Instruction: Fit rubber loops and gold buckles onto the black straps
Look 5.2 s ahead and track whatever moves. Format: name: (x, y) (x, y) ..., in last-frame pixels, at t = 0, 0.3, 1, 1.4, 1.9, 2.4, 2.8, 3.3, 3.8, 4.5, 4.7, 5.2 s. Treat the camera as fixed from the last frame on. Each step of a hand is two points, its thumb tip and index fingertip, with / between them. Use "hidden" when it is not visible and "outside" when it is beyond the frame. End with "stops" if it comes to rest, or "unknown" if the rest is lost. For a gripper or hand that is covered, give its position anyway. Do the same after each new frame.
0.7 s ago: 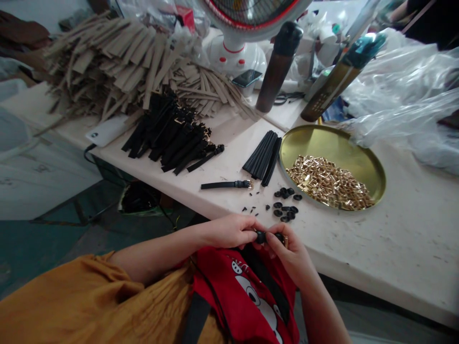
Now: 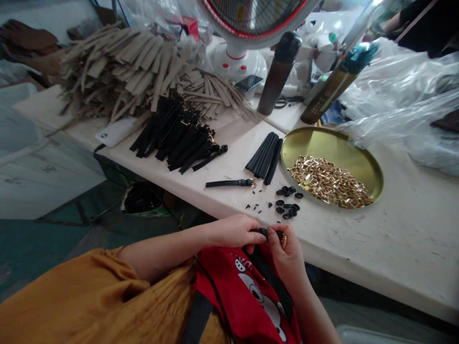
black strap with gold buckle: (263, 233) (261, 238) (260, 233) (259, 209) (213, 163) stops
black strap with gold buckle: (230, 183) (230, 183) (230, 183) (230, 183) (209, 160) stops
black strap: hidden hidden hidden hidden hidden (263, 149) (268, 150) (311, 250) (250, 208) (254, 214) (253, 218) (248, 232)
black rubber loop: hidden hidden hidden hidden hidden hidden hidden hidden hidden (299, 191) (298, 197) (286, 205)
left hand: (263, 241)/(257, 248) (261, 245)/(253, 256) (258, 237)/(252, 246) (255, 214)/(250, 213) (215, 162)/(221, 150) (267, 171)/(259, 165) (260, 158)/(259, 161) (318, 271)/(316, 225) (272, 188)/(276, 192) (273, 203)/(281, 199) (274, 208)/(283, 205) (267, 216)/(278, 217)
right hand: (270, 231)/(270, 233) (268, 237)/(266, 238) (266, 229)/(263, 219) (267, 220)/(267, 204) (290, 214)/(290, 204) (306, 209)/(304, 207) (306, 211)/(305, 206) unknown

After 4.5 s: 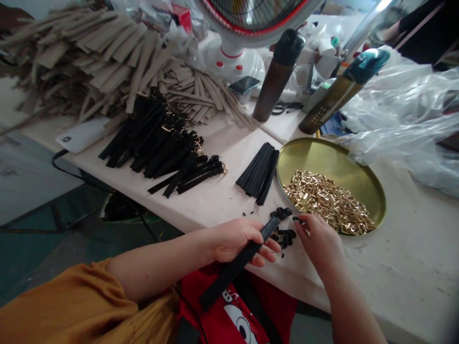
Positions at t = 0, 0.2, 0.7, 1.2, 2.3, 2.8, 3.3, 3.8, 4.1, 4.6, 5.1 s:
black strap: (240, 261) (239, 268) (233, 282) (233, 286) (262, 251) (238, 279) (259, 265) (259, 272) (260, 255) (262, 218) (254, 228)
black rubber loop: (296, 219) (295, 232) (282, 246) (278, 250) (281, 250) (281, 253) (273, 264) (274, 270) (267, 255) hidden hidden
gold buckle: hidden hidden hidden hidden hidden hidden hidden hidden hidden (311, 201) (292, 217)
left hand: (266, 248)/(276, 240) (266, 256)/(278, 251) (257, 266)/(272, 269) (257, 263)/(272, 270) (260, 253)/(271, 258) (260, 265)/(270, 273) (256, 266)/(250, 281) (256, 283)/(266, 277) (263, 264)/(271, 253) (263, 222)/(260, 230) (266, 234)/(257, 239)
right hand: (297, 221)/(298, 218) (299, 232)/(293, 221) (285, 248)/(280, 240) (282, 250)/(277, 242) (285, 249)/(283, 243) (285, 251)/(280, 245) (277, 267)/(276, 256) (275, 269)/(275, 260) (271, 261)/(268, 250) (312, 199)/(315, 204) (293, 223)/(298, 222)

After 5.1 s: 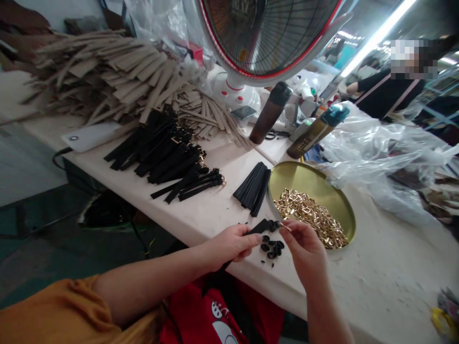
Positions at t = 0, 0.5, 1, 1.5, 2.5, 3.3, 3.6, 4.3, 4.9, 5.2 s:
black strap: (253, 232) (247, 246) (248, 252) (249, 253) (253, 276) (262, 271) (257, 273) (259, 261) (254, 237) (252, 247)
gold buckle: (283, 226) (258, 255) (257, 263) (263, 265) (266, 276) (254, 269) (250, 271) (252, 258) (247, 235) hidden
left hand: (264, 237)/(255, 243) (258, 261)/(254, 260) (256, 265)/(252, 265) (260, 267)/(255, 269) (254, 285)/(250, 291) (258, 282)/(250, 288) (254, 280)/(247, 286) (264, 271)/(261, 257) (256, 240)/(254, 245) (251, 252)/(250, 256)
right hand: (285, 230)/(288, 230) (258, 266)/(261, 252) (254, 272)/(255, 256) (258, 275)/(258, 265) (272, 276)/(274, 273) (259, 275)/(256, 271) (267, 274)/(260, 280) (272, 266)/(261, 269) (283, 242)/(280, 242) (282, 243)/(282, 246)

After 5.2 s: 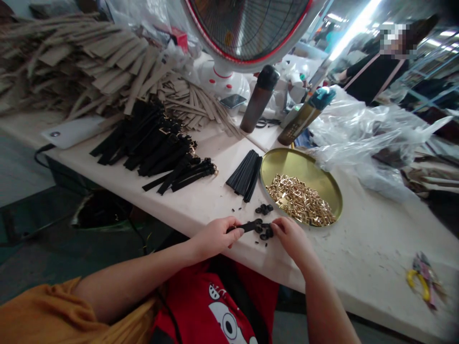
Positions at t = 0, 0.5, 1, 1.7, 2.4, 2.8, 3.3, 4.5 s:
black strap: (244, 227) (237, 233) (233, 227) (234, 229) (235, 230) (235, 230) (248, 234) (247, 249)
black rubber loop: hidden hidden hidden hidden hidden (274, 214) (260, 234) (255, 249)
bunch of black rubber loops: (264, 231) (260, 233) hidden hidden (281, 236) stops
left hand: (243, 231)/(242, 236) (238, 237)/(237, 239) (232, 231)/(232, 235) (233, 233)/(233, 236) (234, 234)/(232, 238) (234, 234)/(235, 238) (244, 239)/(244, 244) (245, 254)/(244, 259)
right hand: (274, 223)/(274, 227) (260, 221)/(259, 220) (263, 230)/(263, 226) (268, 225)/(268, 222) (285, 221)/(285, 220) (274, 217)/(273, 215) (264, 235)/(264, 236) (256, 249)/(255, 246)

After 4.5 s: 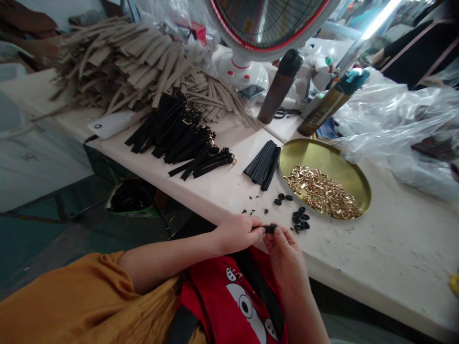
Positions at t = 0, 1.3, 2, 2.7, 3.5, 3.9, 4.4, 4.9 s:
black strap: (265, 228) (262, 234) (259, 245) (255, 256) (256, 261) (252, 259) (253, 266) (252, 280)
gold buckle: hidden (275, 234) (280, 248) (280, 263) (275, 262) (276, 271) (276, 282) (276, 292)
black rubber loop: (273, 228) (266, 235) hidden hidden hidden hidden hidden hidden
left hand: (264, 231)/(262, 237) (261, 236)/(258, 234) (254, 249)/(254, 249) (251, 256)/(258, 257) (255, 262)/(259, 263) (246, 263)/(244, 267) (250, 272)/(242, 277) (251, 280)/(243, 291)
right hand: (275, 228)/(273, 226) (270, 235)/(265, 235) (265, 244)/(268, 241) (263, 256)/(262, 254) (257, 257)/(259, 263) (258, 258)/(258, 261) (261, 263)/(257, 263) (258, 277)/(255, 275)

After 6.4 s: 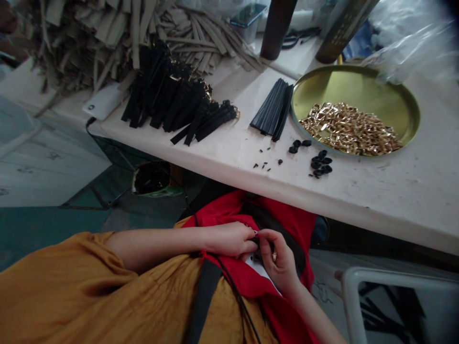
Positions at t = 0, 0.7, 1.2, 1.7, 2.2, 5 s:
black strap: (257, 242) (261, 247) (258, 246) (257, 247) (256, 250) (212, 119)
gold buckle: (275, 255) (282, 258) (281, 253) hidden hidden (233, 105)
left hand: (256, 249)/(250, 256) (258, 252)/(250, 258) (256, 254)/(249, 257) (255, 254)/(250, 255) (255, 254)/(248, 260) (271, 120)/(261, 117)

